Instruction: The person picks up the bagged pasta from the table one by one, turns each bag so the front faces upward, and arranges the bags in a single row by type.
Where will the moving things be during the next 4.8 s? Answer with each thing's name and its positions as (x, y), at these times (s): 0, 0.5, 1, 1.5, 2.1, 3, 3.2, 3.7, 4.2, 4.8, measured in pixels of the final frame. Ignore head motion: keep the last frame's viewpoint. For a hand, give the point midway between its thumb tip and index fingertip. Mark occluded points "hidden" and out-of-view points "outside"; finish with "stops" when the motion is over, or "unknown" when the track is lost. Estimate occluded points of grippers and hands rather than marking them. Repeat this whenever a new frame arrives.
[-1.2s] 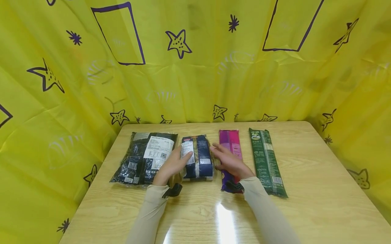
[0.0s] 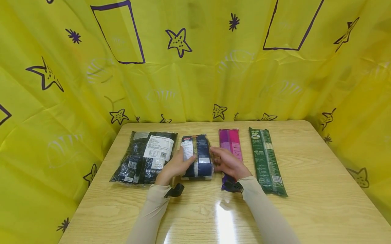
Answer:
blue and clear Agnesi pasta bag: (197, 157) (196, 157) (196, 157) (197, 157) (199, 156) (204, 153) (204, 152) (207, 151) (206, 150) (201, 150)
right hand: (211, 149) (210, 150) (209, 153) (211, 152) (215, 151) (219, 146) (219, 145) (221, 143) (218, 142) (210, 142)

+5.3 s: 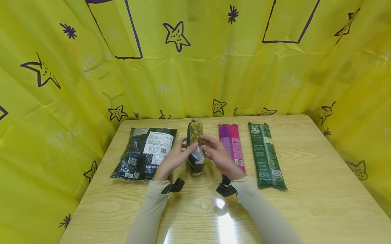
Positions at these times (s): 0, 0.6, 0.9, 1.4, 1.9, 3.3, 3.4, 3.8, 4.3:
right hand: (205, 141) (211, 145) (209, 148) (207, 148) (211, 148) (212, 144) (213, 144) stops

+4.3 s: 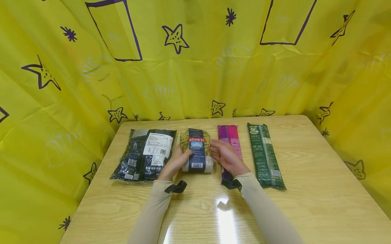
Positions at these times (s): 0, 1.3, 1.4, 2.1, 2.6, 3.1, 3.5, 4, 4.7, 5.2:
left hand: (194, 148) (193, 146) (193, 146) (192, 145) (188, 143) (203, 134) (218, 139) (226, 147) (231, 154) (231, 155)
right hand: (214, 142) (213, 143) (213, 143) (213, 143) (217, 138) (234, 126) (242, 128) (246, 132) (245, 136) (246, 136)

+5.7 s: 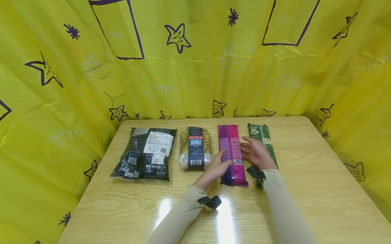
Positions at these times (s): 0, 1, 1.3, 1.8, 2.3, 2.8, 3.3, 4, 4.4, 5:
right hand: (248, 137) (241, 139) (242, 138) (246, 137) (246, 133) (241, 133) (237, 135) (238, 138) stops

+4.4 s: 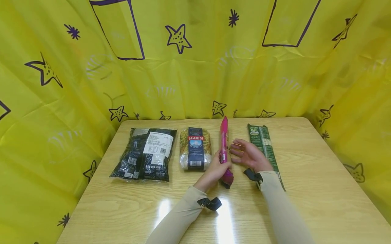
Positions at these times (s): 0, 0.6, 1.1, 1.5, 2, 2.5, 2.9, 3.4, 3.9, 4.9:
right hand: (238, 141) (238, 142) (234, 144) (237, 142) (243, 141) (246, 139) (247, 139) (246, 138) (248, 136) (251, 134)

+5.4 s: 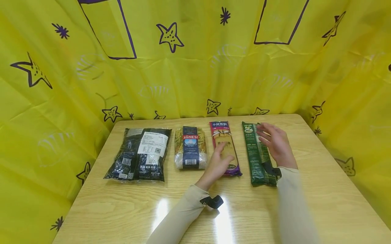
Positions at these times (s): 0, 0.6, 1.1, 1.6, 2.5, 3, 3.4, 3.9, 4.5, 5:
left hand: (233, 148) (247, 149) (254, 154) (257, 157) (260, 160) unknown
right hand: (264, 124) (272, 126) (274, 133) (275, 136) (270, 137) (268, 137) (269, 136) (271, 135) (272, 131) (265, 130)

